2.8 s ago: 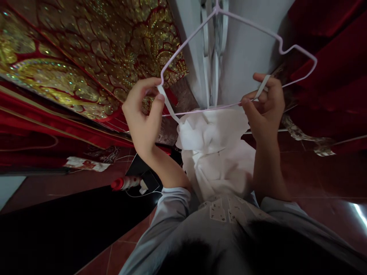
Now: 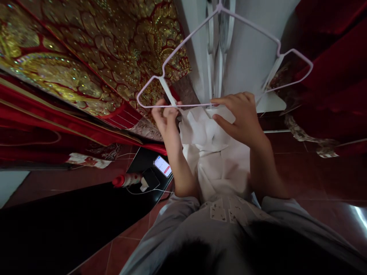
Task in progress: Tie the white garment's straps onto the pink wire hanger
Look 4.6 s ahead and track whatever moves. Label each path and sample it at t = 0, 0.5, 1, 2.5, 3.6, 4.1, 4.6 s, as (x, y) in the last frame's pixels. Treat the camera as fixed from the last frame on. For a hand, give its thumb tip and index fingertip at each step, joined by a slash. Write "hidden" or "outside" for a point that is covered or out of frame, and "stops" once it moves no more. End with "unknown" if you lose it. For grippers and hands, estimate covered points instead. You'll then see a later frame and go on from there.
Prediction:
left hand: (172, 105)/(166, 102) (134, 109)/(146, 100) (118, 112)/(117, 91) (170, 106)/(172, 111) (173, 104)/(174, 112) (157, 115)/(151, 105) (136, 101)/(146, 94)
right hand: (211, 116)/(208, 105) (211, 117)/(206, 107) (212, 119)/(208, 106) (257, 97)/(266, 84) (229, 110)/(228, 101) (239, 104)/(243, 87) (236, 107)/(243, 88)

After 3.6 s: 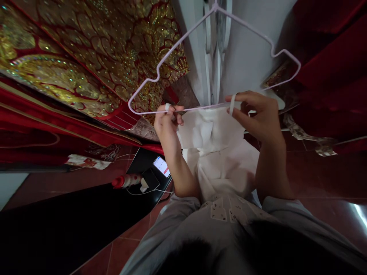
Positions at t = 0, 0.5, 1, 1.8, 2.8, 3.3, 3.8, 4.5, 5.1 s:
pink wire hanger: (216, 63) (226, 61) (225, 62) (229, 60) (220, 60) (214, 61) (223, 61) (214, 62) (212, 62)
left hand: (172, 104)/(173, 112) (155, 115)/(150, 105) (134, 101)/(144, 94) (160, 82)/(173, 87) (168, 102)/(168, 106) (162, 100)/(162, 106) (168, 102)/(167, 108) (170, 111)/(178, 114) (116, 116)/(138, 96)
right hand: (228, 110)/(227, 101) (237, 104)/(242, 86) (235, 106)/(241, 87) (231, 108)/(237, 92) (285, 91)/(312, 70) unknown

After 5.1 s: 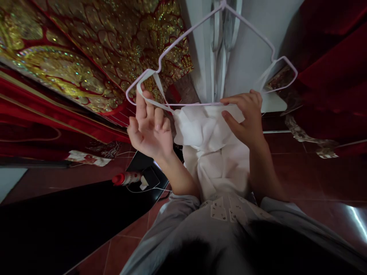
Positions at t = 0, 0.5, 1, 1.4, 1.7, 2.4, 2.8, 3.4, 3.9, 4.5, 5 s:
pink wire hanger: (217, 60) (218, 61) (217, 60) (217, 58) (215, 58) (215, 60) (219, 60) (214, 60) (216, 60) (214, 60) (227, 60)
left hand: (120, 112)/(142, 92) (111, 109)/(126, 80) (142, 112)/(144, 101) (174, 99)/(181, 108) (171, 96)/(178, 109) (171, 97)/(178, 112) (175, 99)/(180, 111) (164, 109)/(171, 108) (157, 108)/(142, 112) (127, 108)/(116, 104) (154, 89)/(139, 87)
right hand: (221, 113)/(219, 104) (223, 113)/(220, 105) (223, 113)/(220, 103) (253, 93)/(257, 79) (253, 97)/(265, 78) (268, 77)/(260, 59) (292, 93)/(304, 80) (230, 106)/(227, 104) (233, 105)/(229, 104) (231, 107)/(229, 107) (233, 104)/(238, 107)

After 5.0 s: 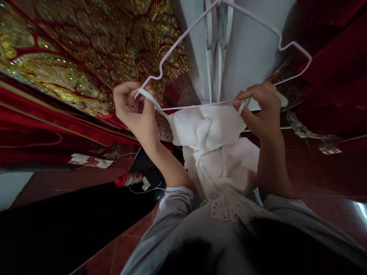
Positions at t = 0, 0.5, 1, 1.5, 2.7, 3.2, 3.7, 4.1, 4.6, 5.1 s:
pink wire hanger: (221, 59) (219, 60) (224, 58) (223, 60) (214, 59) (217, 59) (222, 58) (225, 58) (220, 58) (211, 59)
left hand: (150, 91)/(135, 90) (175, 100)/(162, 77) (168, 84)/(164, 83) (162, 81)/(158, 86) (154, 98)/(158, 102) (155, 101)/(160, 102) (157, 100)/(164, 104) (165, 100)/(175, 106) (180, 107)/(181, 112) (142, 108)/(156, 110)
right hand: (230, 104)/(235, 106) (224, 107)/(230, 108) (227, 103)/(235, 107) (225, 105)/(233, 109) (273, 77)/(286, 63) (254, 84)/(280, 39) (259, 94)/(257, 82) (221, 118)/(218, 104) (219, 116)/(216, 104) (218, 117)/(214, 106)

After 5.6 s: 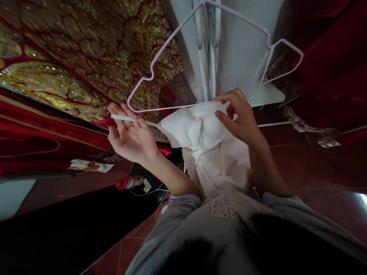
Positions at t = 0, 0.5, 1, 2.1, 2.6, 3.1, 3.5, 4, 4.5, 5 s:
left hand: (104, 123)/(113, 108) (165, 99)/(177, 105) (161, 96)/(174, 109) (160, 99)/(170, 111) (158, 99)/(168, 111) (160, 97)/(168, 111) (158, 97)/(169, 111) (159, 96)/(170, 111) (167, 102)/(174, 109) (147, 128)/(144, 114)
right hand: (217, 114)/(213, 103) (214, 117)/(210, 103) (228, 98)/(230, 77) (274, 87)/(319, 31) (293, 75)/(296, 48) unknown

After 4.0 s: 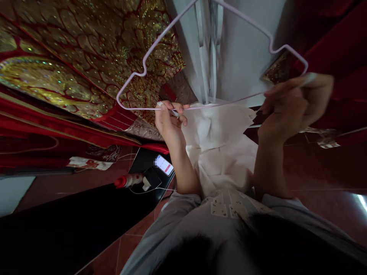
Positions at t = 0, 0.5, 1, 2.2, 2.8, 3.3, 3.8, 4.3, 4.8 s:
pink wire hanger: (210, 55) (211, 56) (217, 54) (220, 54) (221, 53) (210, 53) stops
white strapped garment: (220, 147) (217, 148) (214, 148) (212, 148) (210, 149) (214, 148) (217, 146) stops
left hand: (159, 94)/(169, 109) (167, 100)/(173, 107) (146, 127)/(143, 112) (151, 92)/(135, 91) (146, 88)/(135, 82) (156, 97)/(161, 102) (158, 95)/(161, 105) (159, 95)/(161, 107) (160, 97)/(160, 108)
right hand: (290, 89)/(268, 90) (240, 92)/(231, 96) (245, 87)/(237, 93) (247, 90)/(238, 93) (244, 92)/(239, 97) (241, 100)/(231, 99) (278, 68)/(297, 38) (281, 73)/(301, 45) (283, 67)/(297, 47)

